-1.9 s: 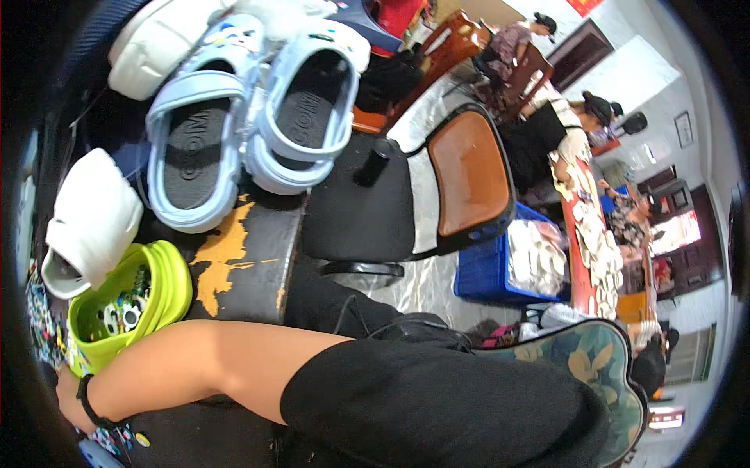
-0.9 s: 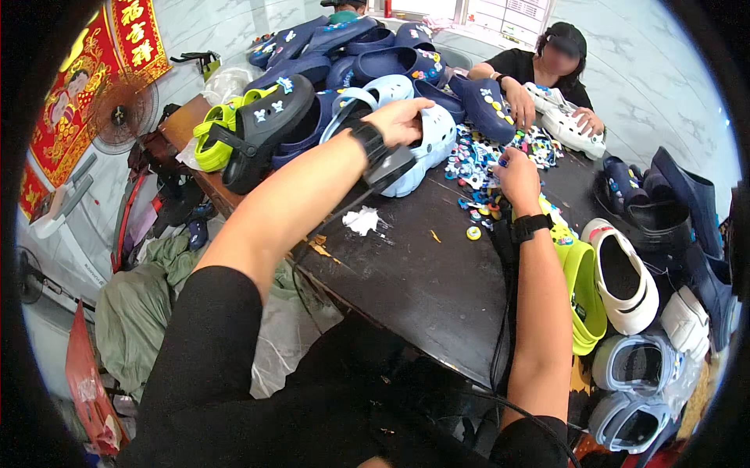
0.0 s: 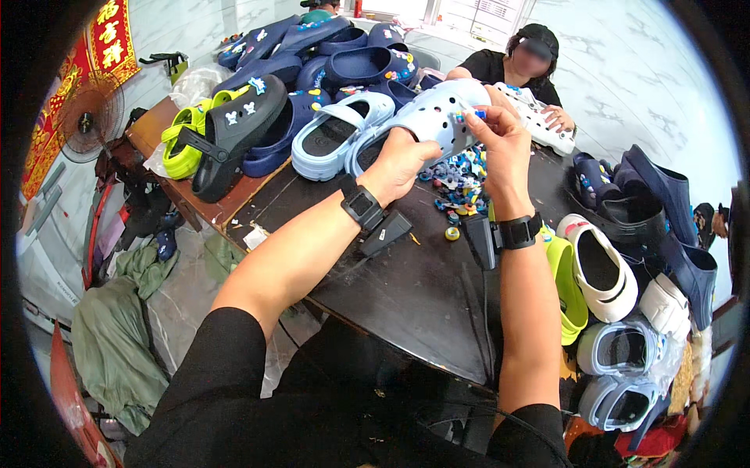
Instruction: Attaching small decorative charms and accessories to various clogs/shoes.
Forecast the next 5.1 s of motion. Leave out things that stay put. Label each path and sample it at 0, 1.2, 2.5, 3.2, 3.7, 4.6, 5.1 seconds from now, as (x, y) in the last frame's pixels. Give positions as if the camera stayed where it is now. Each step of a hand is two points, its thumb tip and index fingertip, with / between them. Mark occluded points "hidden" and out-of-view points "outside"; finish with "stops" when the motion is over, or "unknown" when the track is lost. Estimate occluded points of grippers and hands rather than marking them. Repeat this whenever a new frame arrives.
round orange charm: hidden hidden hidden (482, 159) (477, 121) (475, 136) (474, 141)
left hand: (440, 153)/(443, 113) (446, 174)/(456, 132) (445, 151)/(450, 120) (443, 151)/(448, 121) (443, 157)/(447, 118) (448, 177)/(454, 130) (449, 182)/(455, 131)
right hand: (468, 115)/(472, 110) (469, 134)/(490, 94) (494, 154)/(501, 148) (485, 161)/(489, 161) (483, 123)/(484, 117) (472, 138)/(497, 95) (469, 139)/(491, 103)

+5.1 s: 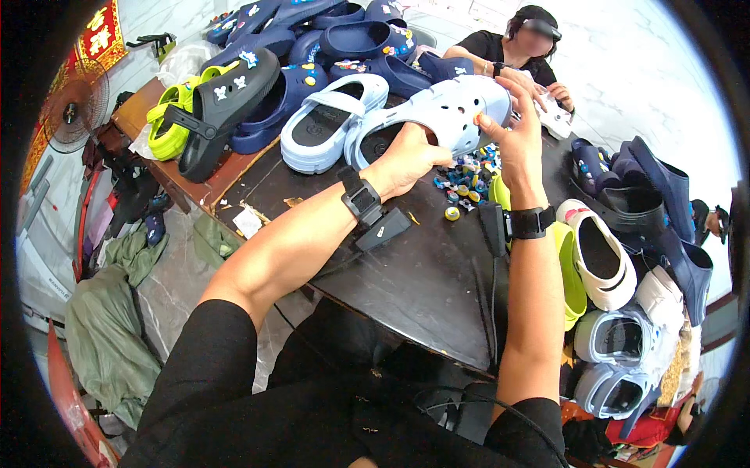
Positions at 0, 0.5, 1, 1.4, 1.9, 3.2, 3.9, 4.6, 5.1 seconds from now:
round orange charm: (478, 119) (474, 108) (468, 94) (469, 95) (467, 92) (467, 93) stops
pink charm: hidden hidden hidden hidden hidden (471, 114) (475, 116) (463, 123) (461, 125)
left hand: (451, 161)/(458, 109) (450, 150)/(458, 104) (444, 133)/(455, 99) (446, 134)/(457, 97) (445, 132)/(456, 100) (443, 134)/(455, 97) (446, 133)/(457, 102) (449, 128)/(455, 102) (446, 134)/(450, 103)
right hand: (473, 117)/(497, 82) (489, 114)/(504, 81) (496, 152)/(495, 145) (469, 196)/(464, 181) (455, 190)/(453, 179) (477, 110)/(483, 110) (480, 115)/(488, 117) (467, 124)/(483, 120) (461, 126)/(494, 79)

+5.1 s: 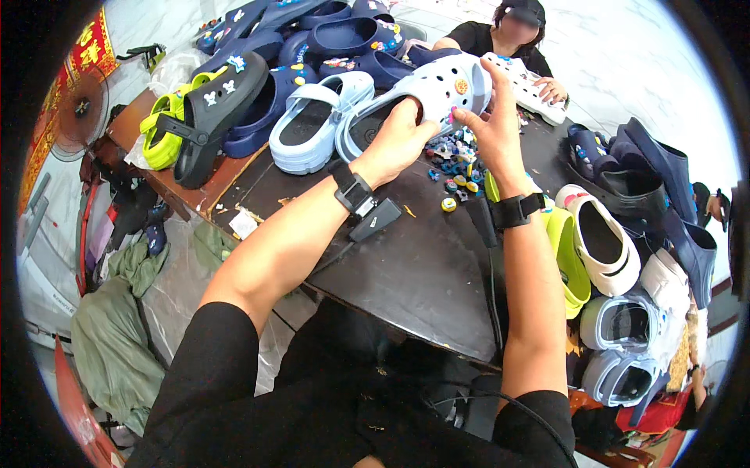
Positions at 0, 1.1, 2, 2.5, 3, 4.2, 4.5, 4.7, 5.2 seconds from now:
pink charm: (454, 115) (457, 118) (453, 110) (453, 114) (464, 130) (461, 117) (460, 114) (454, 110) (452, 111)
blue rainbow charm: hidden hidden hidden (467, 115) (460, 90) (441, 80) (443, 74) (436, 71) (434, 72)
left hand: (438, 124)/(441, 93) (441, 123)/(445, 94) (437, 116)/(440, 88) (437, 121)/(442, 92) (448, 140)/(455, 119) (441, 130)/(447, 115) (444, 125)/(448, 102) (440, 121)/(445, 100) (439, 121)/(445, 100)
right hand: (454, 116)/(484, 66) (497, 130)/(499, 125) (437, 175)/(437, 164) (476, 121)/(472, 116) (467, 94)/(474, 88) (470, 112)/(446, 83) (486, 93)/(470, 71) (516, 95)/(509, 88) (460, 189)/(456, 177)

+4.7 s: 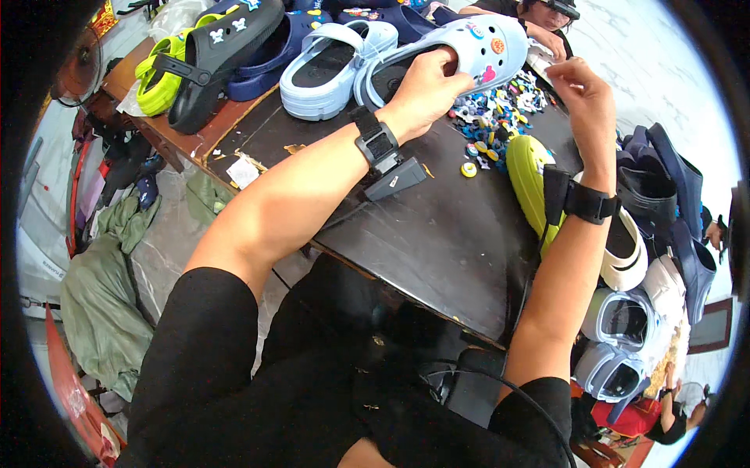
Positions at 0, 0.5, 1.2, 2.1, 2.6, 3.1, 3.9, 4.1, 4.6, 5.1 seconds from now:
light blue clog: (445, 56) (447, 56) (447, 54) (447, 70) (447, 65) (451, 55) (458, 51) (457, 49) (453, 48) (420, 84)
round orange charm: (497, 46) (495, 45) (495, 45) (510, 72) (506, 64) (499, 44) (494, 36) (492, 33) (490, 32) (456, 55)
pink charm: (489, 74) (486, 75) (485, 74) (496, 97) (495, 92) (489, 74) (487, 67) (487, 64) (485, 62) (446, 78)
blue rainbow charm: (475, 32) (472, 33) (471, 32) (492, 57) (490, 50) (473, 31) (467, 25) (465, 23) (463, 21) hidden
pastel patterned charm: hidden hidden (511, 81) (513, 54) (506, 46) (493, 27) (487, 19) (484, 17) (481, 15) hidden
left hand: (473, 82)/(479, 62) (472, 82)/(479, 62) (471, 81)/(478, 59) (477, 106)/(488, 84) (476, 104)/(487, 82) (470, 84)/(480, 59) (463, 68)/(475, 52) (461, 67)/(473, 50) (463, 65)/(471, 44) (427, 41)/(444, 41)
right hand: (555, 73)/(549, 65) (479, 156)/(476, 144) (514, 87)/(514, 85) (514, 63)/(523, 62) (515, 70)/(508, 54) (548, 75)/(549, 55) (504, 99)/(502, 90) stops

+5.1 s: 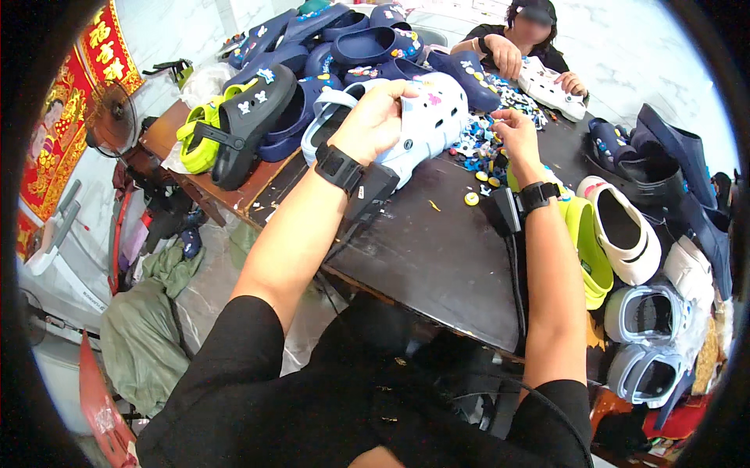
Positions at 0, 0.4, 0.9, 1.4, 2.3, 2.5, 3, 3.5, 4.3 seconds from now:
light blue clog: (410, 131) (369, 172) stops
light blue clog: (332, 117) (332, 117) (332, 117) (364, 103) (352, 83) (359, 76) (343, 89) (316, 88) (326, 92)
pink charm: (426, 121) (399, 143) stops
small blue charm: hidden hidden hidden hidden hidden hidden (486, 119) (424, 57) hidden
left hand: (408, 92)/(423, 87) (381, 133)/(397, 127) (355, 92)/(352, 104) (362, 68)/(377, 83) (376, 113)/(362, 105) (379, 105)/(368, 103) (369, 130)/(363, 127) (374, 133)/(375, 117) (360, 103)/(350, 111)
right hand: (490, 124)/(488, 115) (485, 124)/(485, 115) (494, 121)/(494, 113) (499, 116)/(498, 111) (485, 138)/(485, 128) (482, 155)/(486, 142) (486, 120)/(495, 115) (421, 66)/(427, 61) (512, 130)/(513, 125)

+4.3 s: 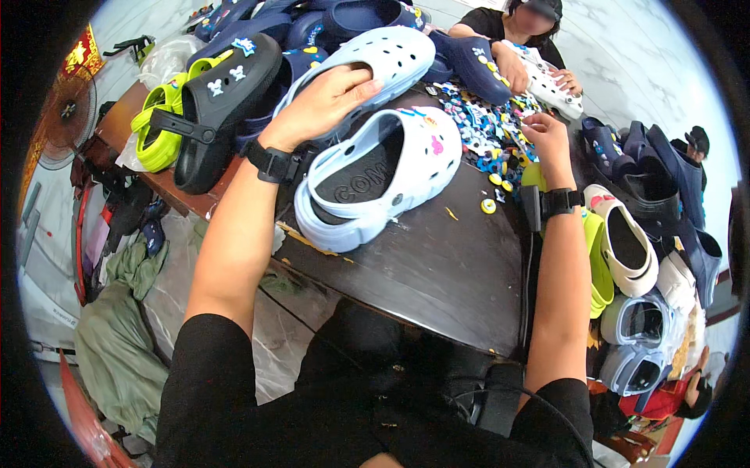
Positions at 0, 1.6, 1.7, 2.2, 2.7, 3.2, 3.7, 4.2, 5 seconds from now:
light blue clog: (361, 75) (368, 78) (372, 75) (343, 78) (333, 84) (333, 86) (343, 87) (353, 83) (380, 80)
blue rainbow charm: hidden (491, 152) (495, 135) (443, 53) (417, 55) (417, 64) (419, 73) (417, 64) (416, 65)
left hand: (376, 89)/(356, 96) (381, 105)/(364, 99) (385, 107)/(367, 101) (387, 111)/(366, 105) (388, 111)/(382, 102) (386, 113)/(386, 102) (389, 113)/(391, 106) (382, 113)/(385, 103) (378, 115)/(384, 98)
right hand: (520, 129)/(521, 123) (494, 160)/(495, 149) (495, 137)/(499, 131) (442, 61)/(445, 50) (424, 62)/(426, 52) (431, 70)/(424, 61) (447, 89)/(422, 73) (496, 104)/(488, 94) (484, 167)/(482, 153)

